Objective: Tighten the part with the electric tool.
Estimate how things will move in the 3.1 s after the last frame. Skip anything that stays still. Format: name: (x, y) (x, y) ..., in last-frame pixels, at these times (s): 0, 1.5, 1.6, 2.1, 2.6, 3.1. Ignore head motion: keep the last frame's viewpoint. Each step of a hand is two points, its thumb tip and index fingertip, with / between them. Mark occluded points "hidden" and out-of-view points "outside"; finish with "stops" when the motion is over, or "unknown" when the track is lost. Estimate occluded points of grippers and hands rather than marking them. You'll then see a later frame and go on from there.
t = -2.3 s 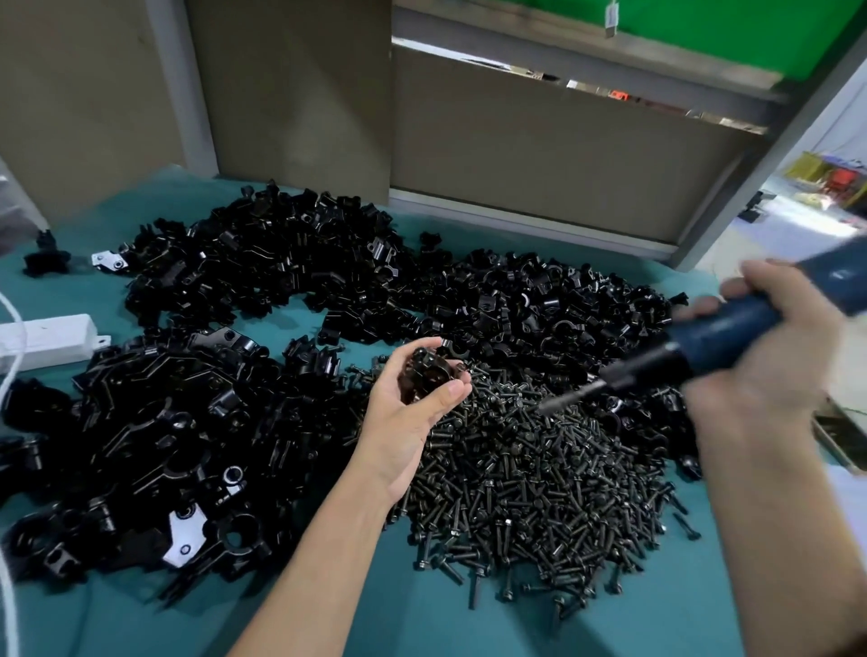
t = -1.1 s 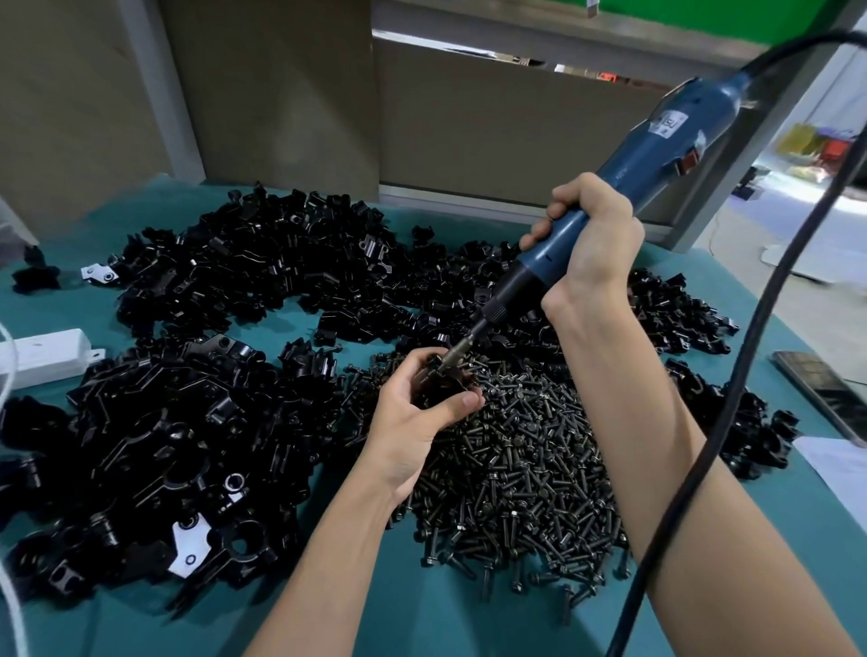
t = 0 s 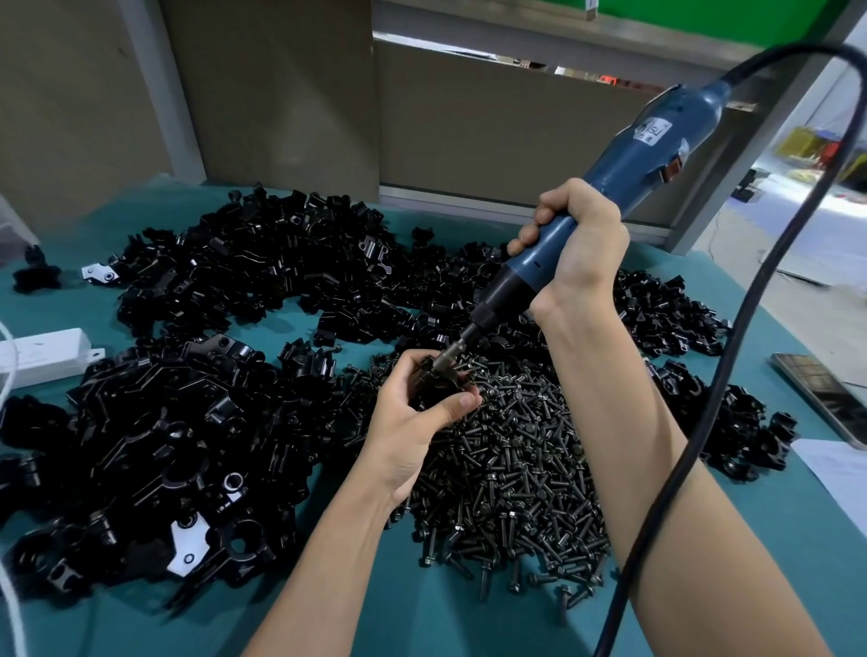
blue electric screwdriver: (593, 203) (592, 171) (598, 170) (661, 183) (640, 183) (633, 183)
left hand: (491, 396)/(462, 363) (484, 403)/(463, 373) (490, 411)/(469, 376) (470, 390)/(457, 360) (479, 400)/(466, 366) (475, 400)/(464, 370)
right hand: (533, 206)/(555, 209) (526, 194)/(532, 173) (533, 206)/(538, 164) (605, 193)/(606, 161) (580, 204)/(583, 180) (570, 209)/(576, 184)

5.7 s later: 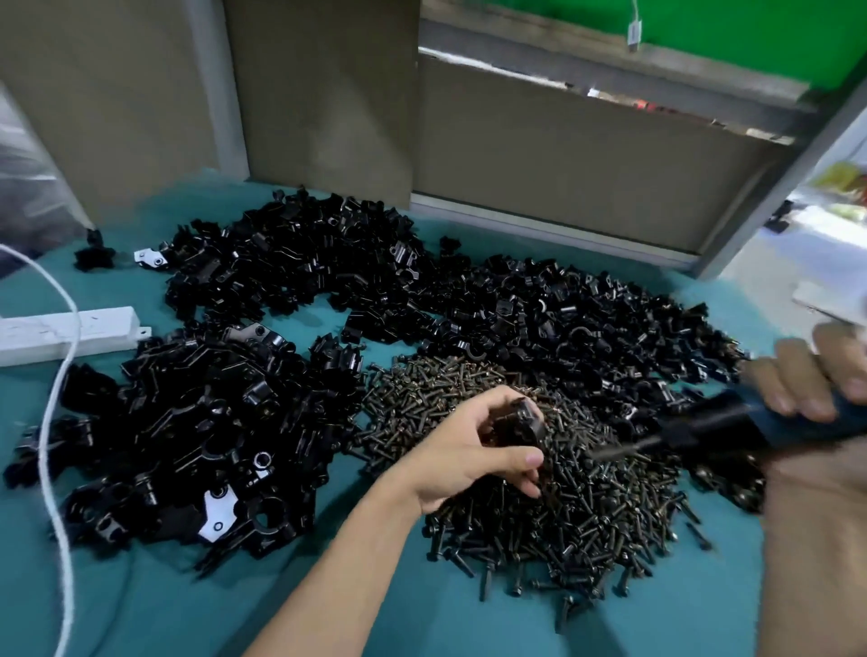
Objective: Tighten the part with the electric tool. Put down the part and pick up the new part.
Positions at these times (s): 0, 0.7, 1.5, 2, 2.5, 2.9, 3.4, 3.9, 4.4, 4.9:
black curved clamp half: hidden hidden hidden hidden hidden hidden hidden (549, 308) (510, 348) (556, 318)

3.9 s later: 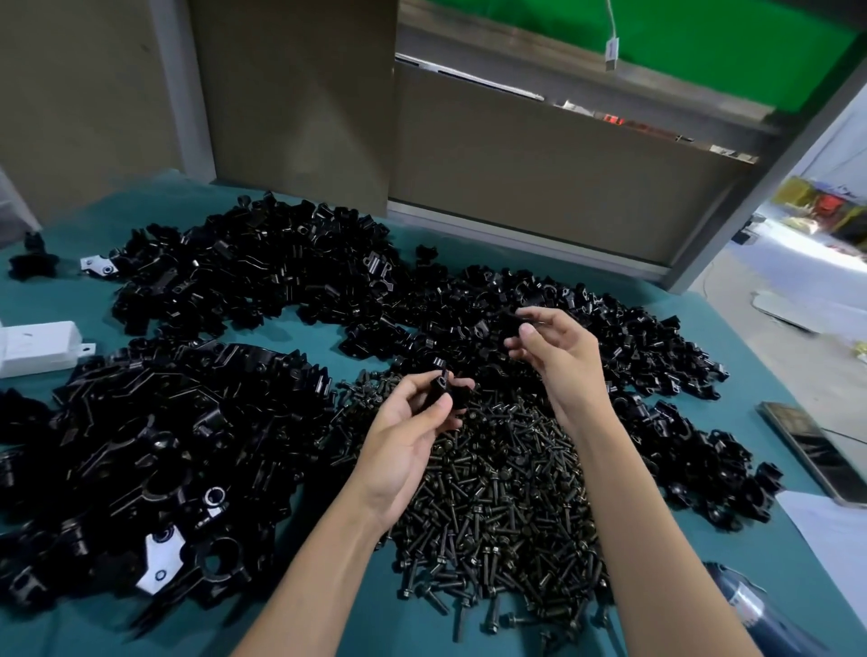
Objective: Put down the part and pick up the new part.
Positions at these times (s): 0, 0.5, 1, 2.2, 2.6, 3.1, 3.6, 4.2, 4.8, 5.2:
black metal clamp body: (446, 392) (450, 390) (444, 388) (429, 385) (431, 384) (430, 382) stops
black curved clamp half: (526, 325) (485, 370) (532, 337) hidden hidden hidden hidden hidden hidden hidden
black curved clamp half: hidden hidden hidden hidden hidden (530, 319) (559, 326) (593, 333) (576, 342) (564, 348)
left hand: (446, 401)/(452, 376) (454, 402)/(451, 373) (444, 396)/(446, 372) (426, 392)/(426, 369) (428, 392)/(427, 369) (427, 390)/(427, 367) stops
right hand: (521, 329)/(514, 314) (492, 351)/(469, 354) (544, 344)/(540, 332) (545, 348)/(541, 345) (528, 350)/(520, 336) (540, 311)/(518, 309) (481, 326)/(503, 338) (595, 321)/(574, 304) (484, 316)/(483, 321) (457, 327)/(470, 322)

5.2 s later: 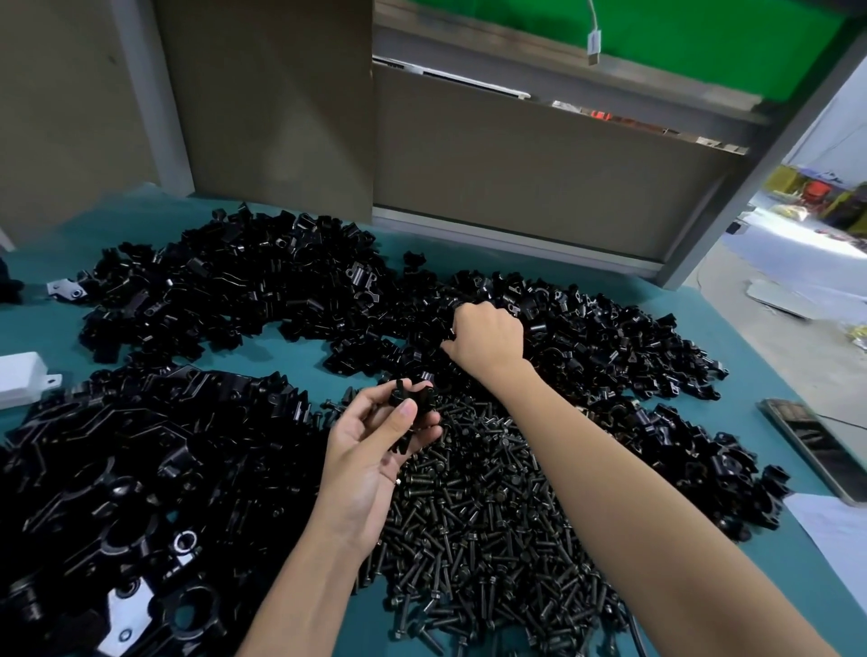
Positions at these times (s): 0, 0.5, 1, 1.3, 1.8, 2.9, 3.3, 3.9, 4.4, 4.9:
black metal clamp body: (412, 401) (421, 402) (456, 427) (447, 429) (463, 444) (441, 418) (409, 409) (417, 412) (436, 417) (430, 413)
black curved clamp half: (558, 357) (542, 367) hidden hidden hidden hidden hidden hidden hidden hidden
black curved clamp cap: hidden (490, 329) (456, 394) (451, 404) (463, 425) (442, 397) (410, 392) (419, 395) (437, 400) (430, 397)
dark metal bolt: hidden hidden hidden hidden hidden hidden (572, 422) (533, 416) (465, 404) (461, 409)
left hand: (411, 408)/(411, 385) (420, 411)/(422, 386) (467, 439)/(464, 409) (456, 426)/(456, 403) (463, 446)/(471, 416) (431, 420)/(436, 389) (395, 400)/(406, 384) (403, 402)/(411, 390) (422, 405)/(435, 393) (417, 404)/(430, 390)
right hand: (447, 337)/(460, 331) (490, 329)/(506, 338) (458, 384)/(460, 415) (646, 376)/(655, 396) (498, 450)/(444, 399) (455, 421)/(462, 375) (586, 433)/(576, 424) (548, 418)/(543, 417) (483, 405)/(465, 387) (474, 407)/(463, 389)

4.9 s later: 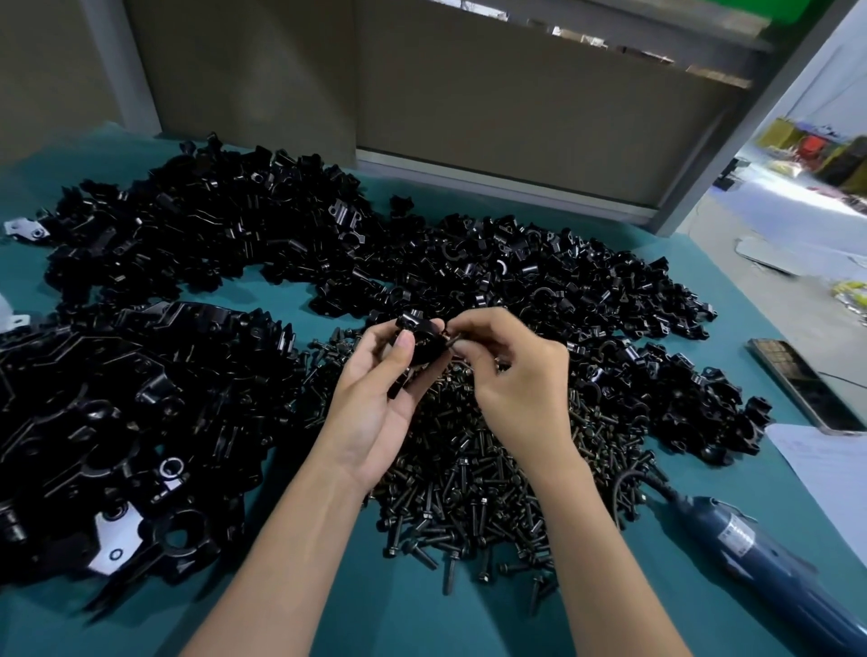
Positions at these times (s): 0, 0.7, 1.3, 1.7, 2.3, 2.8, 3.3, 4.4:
black metal clamp body: (421, 344) (424, 346) (396, 336) (380, 331) (400, 338) (414, 344) stops
black curved clamp cap: (421, 328) (424, 329) (397, 321) (381, 317) (401, 323) (414, 327) stops
dark metal bolt: hidden hidden hidden hidden (469, 342) (442, 333) (434, 332) hidden
left hand: (407, 334)/(421, 322) (410, 335)/(426, 323) (381, 322)/(390, 313) (366, 318)/(379, 312) (382, 325)/(394, 317) (400, 331)/(415, 318) (395, 330)/(417, 315) (403, 332)/(419, 322)
right hand: (467, 338)/(454, 318) (473, 334)/(473, 310) (482, 364)/(472, 345) (447, 418)/(415, 399) (486, 344)/(472, 339) (455, 336)/(439, 313) (448, 336)/(438, 298) (448, 308)/(446, 289)

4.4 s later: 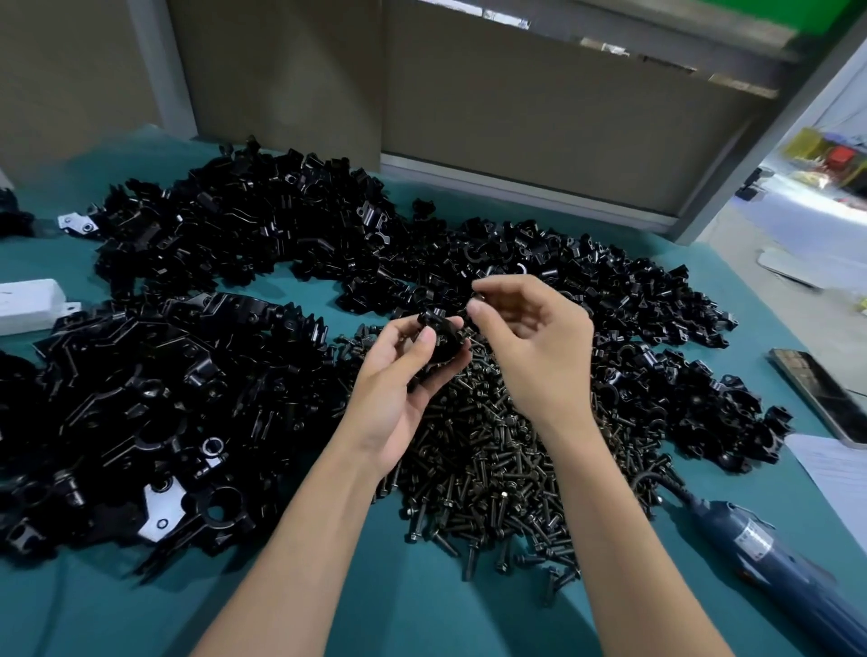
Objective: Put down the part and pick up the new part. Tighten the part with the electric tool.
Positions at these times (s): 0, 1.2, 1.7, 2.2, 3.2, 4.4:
blue electric screwdriver: (786, 576) (759, 560) (743, 430) (714, 183) (612, 130) (607, 128)
black metal clamp body: (439, 340) (424, 337) (419, 341) (421, 343) (433, 351) (435, 356)
black curved clamp cap: (440, 325) (424, 322) (419, 326) (422, 329) (436, 339) (438, 344)
left hand: (429, 328)/(443, 319) (452, 354)/(438, 317) (450, 348)/(436, 320) (461, 357)/(440, 308) (484, 369)/(458, 318) (482, 371)/(459, 336)
right hand: (474, 305)/(472, 287) (713, 586)/(745, 543) unknown

